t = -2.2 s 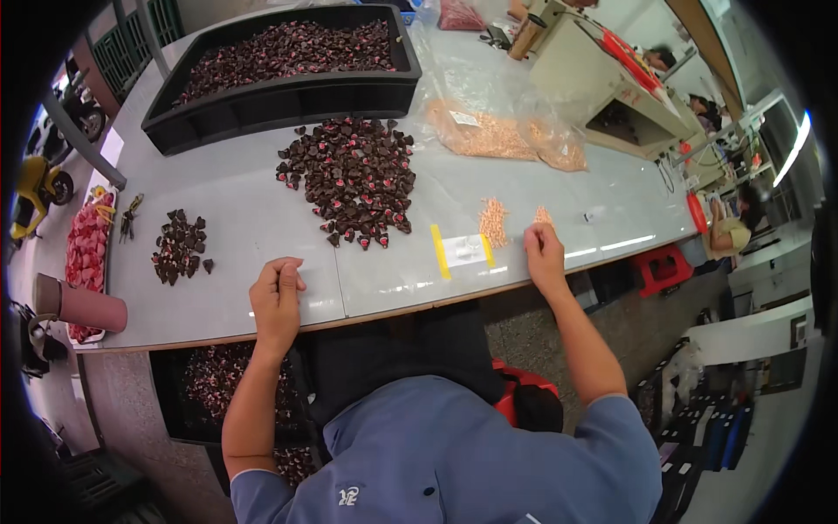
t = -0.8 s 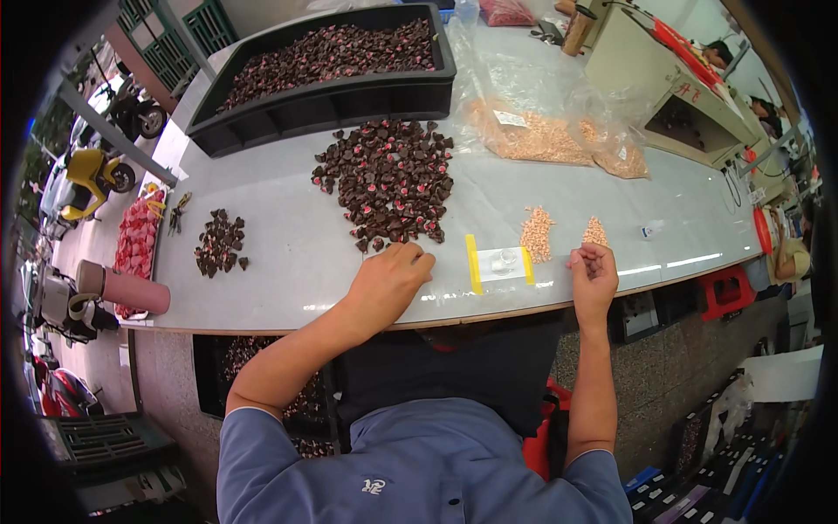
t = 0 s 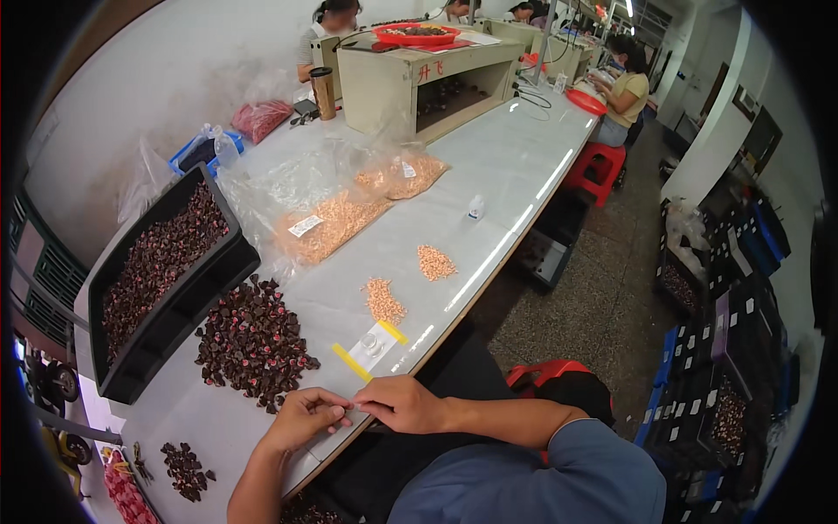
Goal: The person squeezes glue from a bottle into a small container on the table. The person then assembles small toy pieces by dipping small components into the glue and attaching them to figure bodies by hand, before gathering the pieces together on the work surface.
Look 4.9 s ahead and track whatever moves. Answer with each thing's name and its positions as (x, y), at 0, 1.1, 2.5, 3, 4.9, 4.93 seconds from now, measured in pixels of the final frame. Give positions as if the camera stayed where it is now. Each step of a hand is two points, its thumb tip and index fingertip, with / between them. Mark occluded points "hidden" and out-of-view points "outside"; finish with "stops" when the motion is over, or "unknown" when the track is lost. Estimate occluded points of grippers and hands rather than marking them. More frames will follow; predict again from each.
left hand: (343, 410)/(346, 404) (351, 410)/(353, 408) (358, 417)/(360, 405) (355, 405)/(361, 392) (338, 399)/(346, 393) (338, 399)/(346, 392)
right hand: (363, 407)/(360, 400) (364, 403)/(359, 399) (391, 334)/(384, 335) (389, 328)/(389, 324) (470, 259)/(469, 258) (466, 265)/(465, 262)

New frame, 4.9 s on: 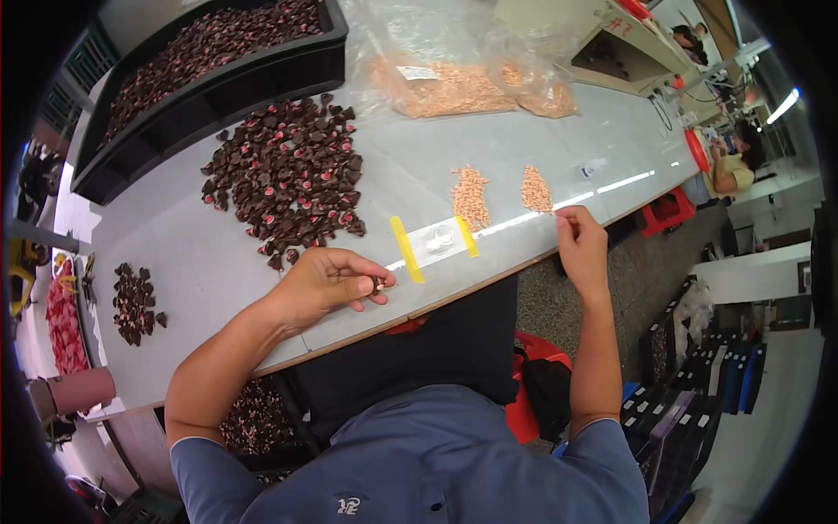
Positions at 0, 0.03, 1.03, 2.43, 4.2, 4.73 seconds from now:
dark brown toy figure body: (376, 284) (376, 284) (391, 289) (391, 320) (395, 301) (397, 299)
left hand: (375, 283)/(383, 278) (376, 283)/(383, 277) (389, 288)/(395, 281) (392, 311)/(396, 312) (389, 309)/(398, 297) (391, 298)/(402, 291)
right hand: (575, 213)/(572, 211) (567, 216)/(566, 212) (521, 224)/(523, 227) (399, 300)/(401, 300) (476, 236)/(474, 234) (475, 233)/(478, 229)

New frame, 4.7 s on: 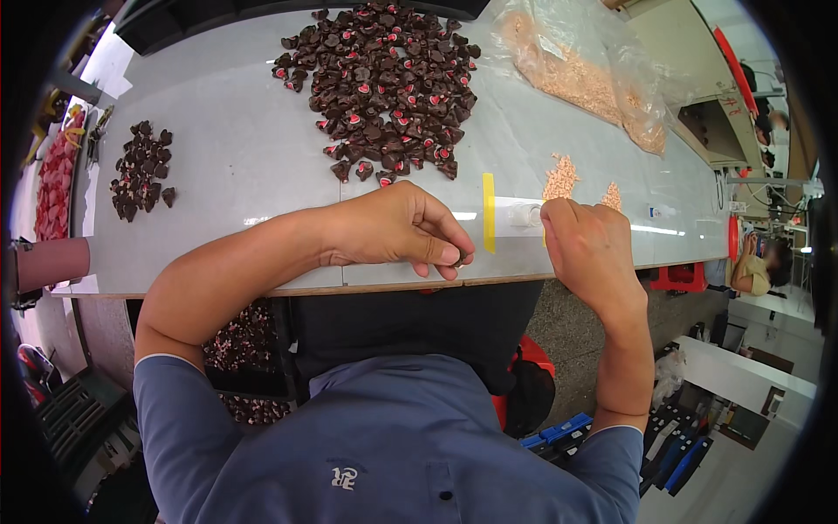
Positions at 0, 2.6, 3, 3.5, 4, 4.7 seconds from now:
dark brown toy figure body: (461, 259) (221, 164) (182, 160) hidden hidden hidden
dark brown toy figure body: hidden hidden hidden hidden (324, 167) (462, 233)
left hand: (459, 257)/(466, 252) (206, 183)/(194, 151) (189, 167)/(177, 145) (344, 168)/(324, 149) (319, 178)/(319, 166) (461, 242)/(464, 228)
right hand: (553, 223)/(559, 221) (606, 231)/(598, 252) (630, 238)/(617, 261) (619, 259)/(606, 277) (566, 225)/(569, 221) (567, 227)/(569, 222)

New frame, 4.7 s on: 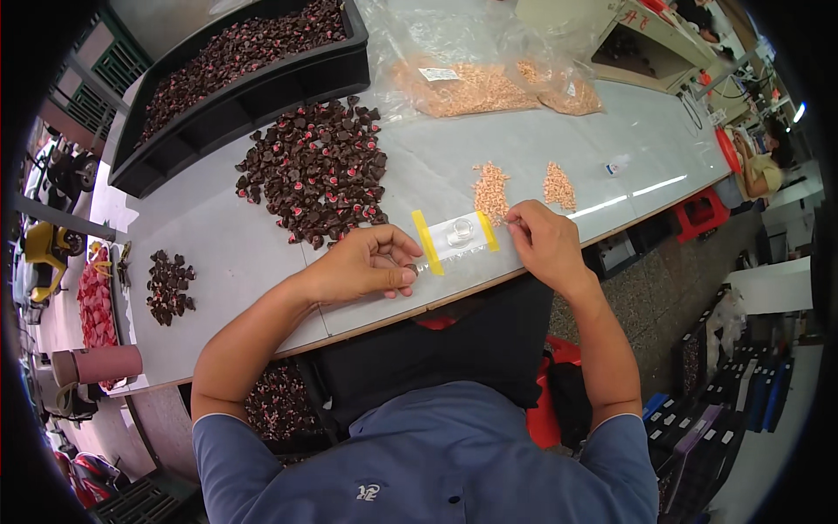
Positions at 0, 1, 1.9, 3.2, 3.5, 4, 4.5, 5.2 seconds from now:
dark brown toy figure body: (411, 267) (421, 289) hidden hidden hidden (423, 270) (419, 266) (414, 265)
tiny peach toy part: (504, 217) (489, 282) hidden hidden hidden (429, 266) (425, 268) hidden
left hand: (411, 275)/(414, 263) (415, 293)/(423, 286) (417, 287)/(419, 291) (419, 292)/(428, 281) (417, 286)/(428, 277) (415, 271)/(422, 265) (413, 267)/(420, 261) (411, 265)/(418, 259)
right hand: (517, 224)/(516, 219) (495, 270)/(497, 266) (439, 275)/(435, 268) (487, 225)/(491, 222) (488, 224)/(491, 222) (445, 265)/(442, 262) (439, 267)/(437, 263) (428, 271)/(428, 264)

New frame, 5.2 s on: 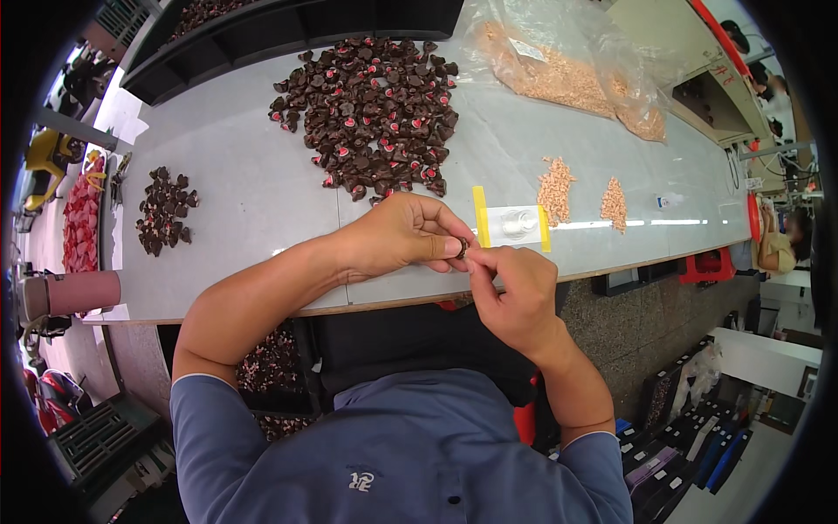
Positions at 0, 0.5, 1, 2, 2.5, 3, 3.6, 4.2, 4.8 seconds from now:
dark brown toy figure body: (462, 246) (451, 252) (447, 250) (441, 250) (448, 252) (449, 256) (454, 260) (458, 254) (440, 259)
small pile of peach toy parts: (614, 203) (614, 203) (612, 201) (600, 192) hidden hidden hidden hidden (595, 213)
left hand: (462, 247)/(466, 240) (451, 250)/(455, 243) (443, 251)/(449, 242) (443, 247)/(444, 240) (444, 250)/(450, 242) (447, 252)/(452, 244) (451, 257)/(460, 251) (453, 252)/(459, 245) (442, 256)/(444, 248)
right hand: (478, 257)/(481, 250) (624, 232)/(623, 229) (606, 207)/(623, 185) (591, 185)/(604, 167) (586, 203)/(586, 176) (611, 163)/(575, 133) (612, 156)/(574, 129) (647, 209)/(610, 159) (624, 220)/(602, 165)

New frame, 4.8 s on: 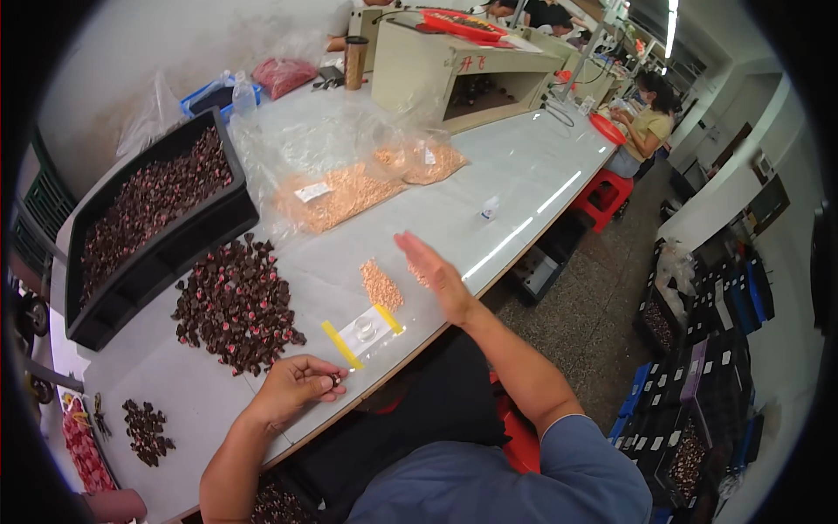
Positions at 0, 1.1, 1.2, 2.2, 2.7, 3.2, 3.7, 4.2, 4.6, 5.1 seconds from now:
dark brown toy figure body: (335, 380) (338, 379) (339, 378) (336, 384) (349, 385) (351, 384) (354, 392) (353, 380) stops
left hand: (332, 378)/(335, 371) (335, 377)/(338, 369) (335, 377)/(338, 369) (332, 382)/(337, 373) (345, 377)/(352, 377) (347, 381)/(351, 384) (353, 391)/(353, 394) (350, 382)/(357, 380) (348, 376)/(356, 367) (347, 375)/(358, 369)
right hand: (441, 263)/(412, 230) (460, 287)/(461, 285) (460, 290)/(460, 288) (444, 301)/(444, 299) (353, 374)/(351, 371) (355, 370)/(353, 366) (358, 381)/(357, 378) (383, 333)/(379, 333) (387, 312)/(388, 309) (384, 311)/(386, 310)

